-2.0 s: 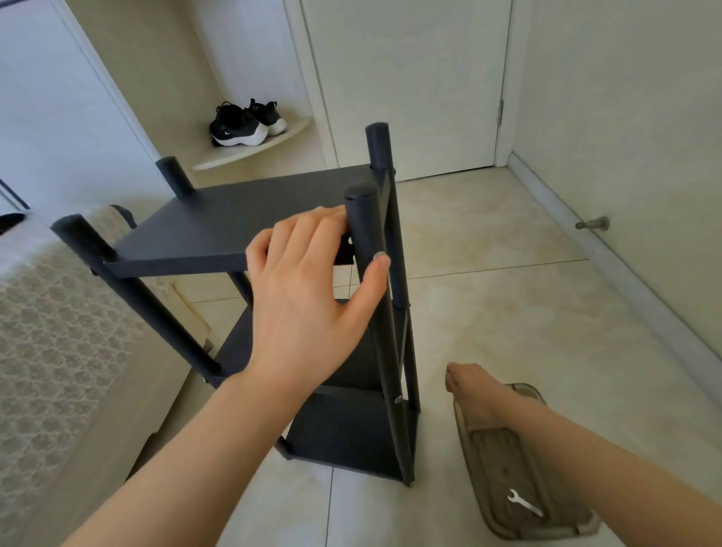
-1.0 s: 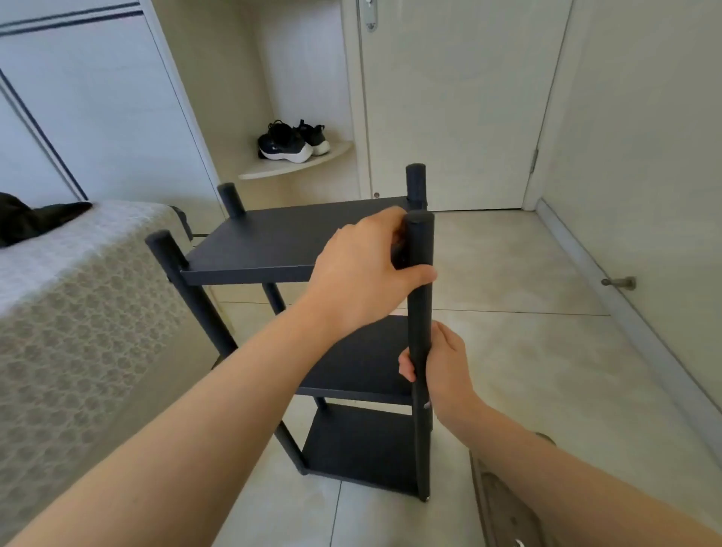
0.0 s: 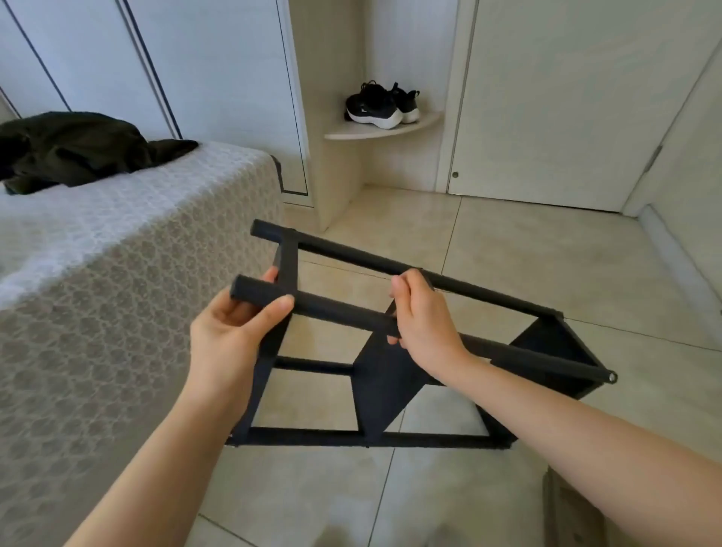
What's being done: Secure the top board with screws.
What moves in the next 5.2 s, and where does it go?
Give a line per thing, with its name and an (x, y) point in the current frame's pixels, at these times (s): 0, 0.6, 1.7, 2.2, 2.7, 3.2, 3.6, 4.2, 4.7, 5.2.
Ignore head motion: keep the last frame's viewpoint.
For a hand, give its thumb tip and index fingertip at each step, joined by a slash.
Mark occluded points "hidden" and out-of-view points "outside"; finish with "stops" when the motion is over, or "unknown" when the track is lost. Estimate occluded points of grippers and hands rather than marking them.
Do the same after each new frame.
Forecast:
black three-tier shelf rack: (389, 374) (386, 398) (378, 417) (363, 397) (351, 395) (357, 393) (360, 397) stops
left hand: (287, 302)/(274, 274) (281, 426)/(281, 414) (284, 446)/(265, 451) (279, 447)/(266, 448) (288, 451)/(278, 442) (285, 461)/(266, 445) (286, 459)/(265, 443) (287, 458)/(284, 424) (289, 449)/(288, 425) (288, 448)/(287, 429)
right hand: (395, 278)/(389, 295) (365, 366)/(370, 368) (327, 381)/(330, 391) (287, 339)/(296, 354) (268, 338)/(278, 348) (268, 345)/(277, 354) (266, 347)/(276, 357) (266, 347)/(276, 359) (266, 348)/(275, 354) (292, 369)/(291, 372)

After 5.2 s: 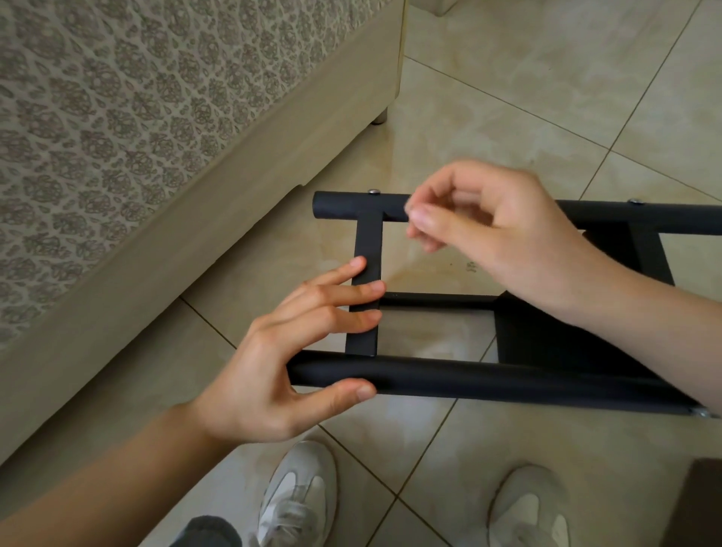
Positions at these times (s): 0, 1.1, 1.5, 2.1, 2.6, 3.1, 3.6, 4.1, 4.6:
right hand: (412, 213)/(407, 219) (370, 343)/(362, 354) (367, 348)/(357, 354) (369, 348)/(362, 359) (370, 348)/(364, 353) (369, 350)/(366, 358) (366, 352)/(364, 360) (365, 350)/(365, 359) (363, 346)/(361, 354)

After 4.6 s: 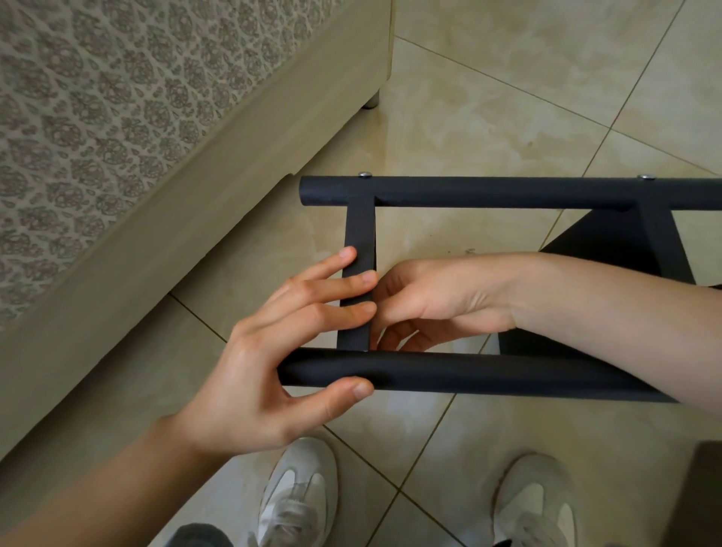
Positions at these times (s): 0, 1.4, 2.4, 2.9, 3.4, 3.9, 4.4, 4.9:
black three-tier shelf rack: (581, 307) (583, 302) (581, 299) (578, 301) (579, 302) (596, 324) (639, 355) (657, 362)
left hand: (378, 359)/(371, 305) (377, 357)/(372, 308) (377, 357)/(373, 305) (377, 355)/(373, 303) (375, 357)/(371, 304) (374, 370)/(375, 307) (368, 385)/(345, 305) (339, 346)/(340, 282)
right hand: (358, 339)/(356, 348) (358, 339)/(352, 348) (362, 342)/(347, 347) (361, 341)/(352, 346) (360, 338)/(347, 350) (382, 328)/(379, 361) (475, 363)/(440, 344) (516, 354)/(483, 332)

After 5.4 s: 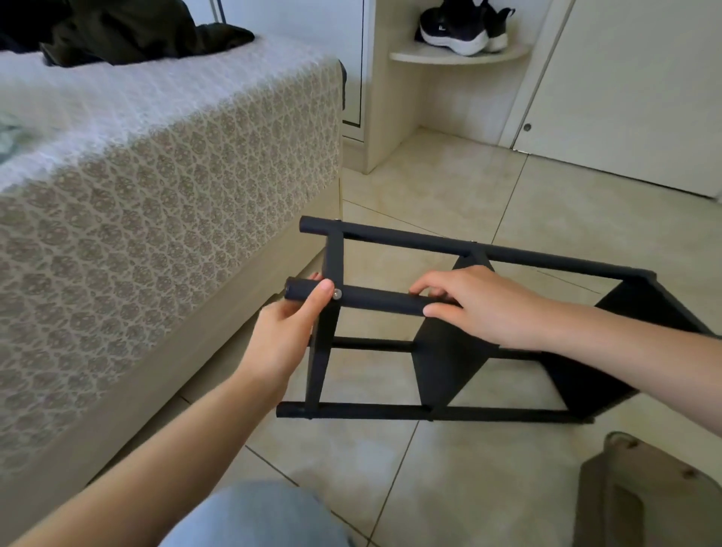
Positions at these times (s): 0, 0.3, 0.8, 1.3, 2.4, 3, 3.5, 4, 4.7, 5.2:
black three-tier shelf rack: (453, 344) (469, 308) (481, 275) (521, 281) (612, 296) (580, 304) (596, 307) (594, 298) (691, 324) (663, 335)
left hand: (333, 278)/(337, 291) (359, 192)/(353, 223) (475, 26)/(459, 72) (641, 90)/(633, 24) (718, 169)/outside (671, 233)/(685, 202) (505, 233)/(486, 219) (501, 280)/(518, 254) (654, 361)/(662, 330) (627, 407)/(639, 386)
right hand: (422, 308)/(407, 293) (455, 247)/(445, 235) (523, 192)/(503, 169) (640, 224)/(607, 200) outside outside outside outside outside (629, 376)/(614, 378)

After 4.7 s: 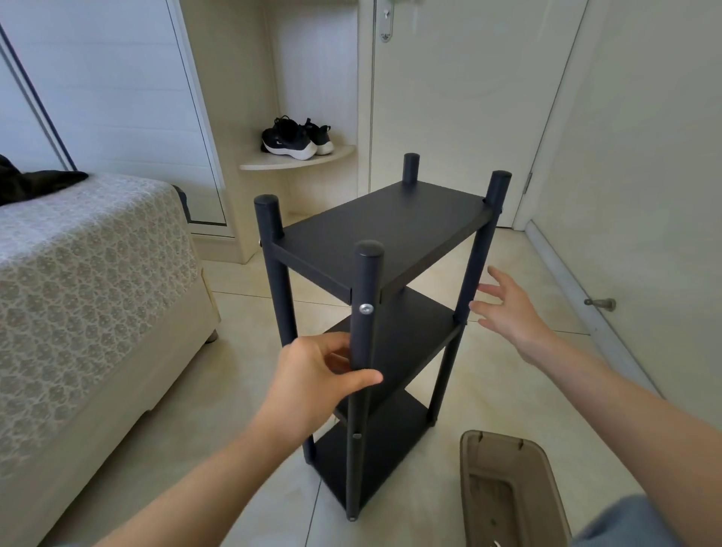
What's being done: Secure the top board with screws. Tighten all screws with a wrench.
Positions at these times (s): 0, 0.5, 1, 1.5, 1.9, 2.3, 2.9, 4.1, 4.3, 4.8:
black three-tier shelf rack: (389, 344) (399, 353) (393, 346) (383, 328) (388, 316) (402, 317) (402, 329) (411, 337) stops
left hand: (379, 375)/(374, 353) (388, 413)/(396, 394) (389, 387)/(400, 347) (385, 311)/(382, 273) (390, 288)/(390, 255) (406, 288)/(396, 252) (417, 300)/(411, 263) (430, 306)/(427, 279) (437, 307)/(436, 281) (436, 309)/(435, 284)
right hand: (469, 303)/(488, 266) (412, 387)/(418, 391) (398, 382)/(393, 385) (396, 343)/(391, 345) (409, 332)/(399, 344) (476, 451)/(468, 453) (454, 517)/(466, 504) outside outside/(475, 543) (478, 537)/(476, 536)

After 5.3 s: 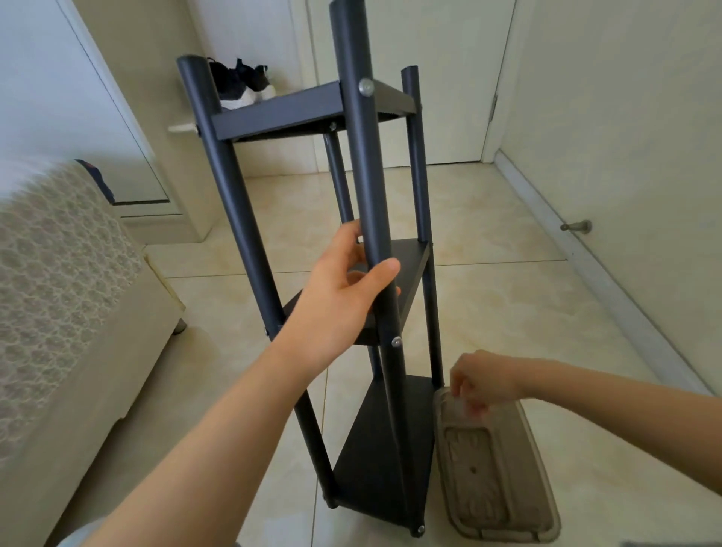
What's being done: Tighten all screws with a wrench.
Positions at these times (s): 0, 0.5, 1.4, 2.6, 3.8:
black three-tier shelf rack: (372, 291) (360, 293) (330, 316) (322, 318) (310, 320)
small silver wrench: (461, 405) (437, 179) (302, 127) (266, 97) (247, 130)
left hand: (394, 258)/(383, 220) (369, 251)/(374, 237) (281, 253)/(276, 226) (271, 258)/(272, 236) (250, 257)/(253, 238)
right hand: (464, 401)/(461, 403) (406, 232)/(403, 240) (319, 211)/(311, 211) (283, 177)/(277, 200) (264, 190)/(268, 218)

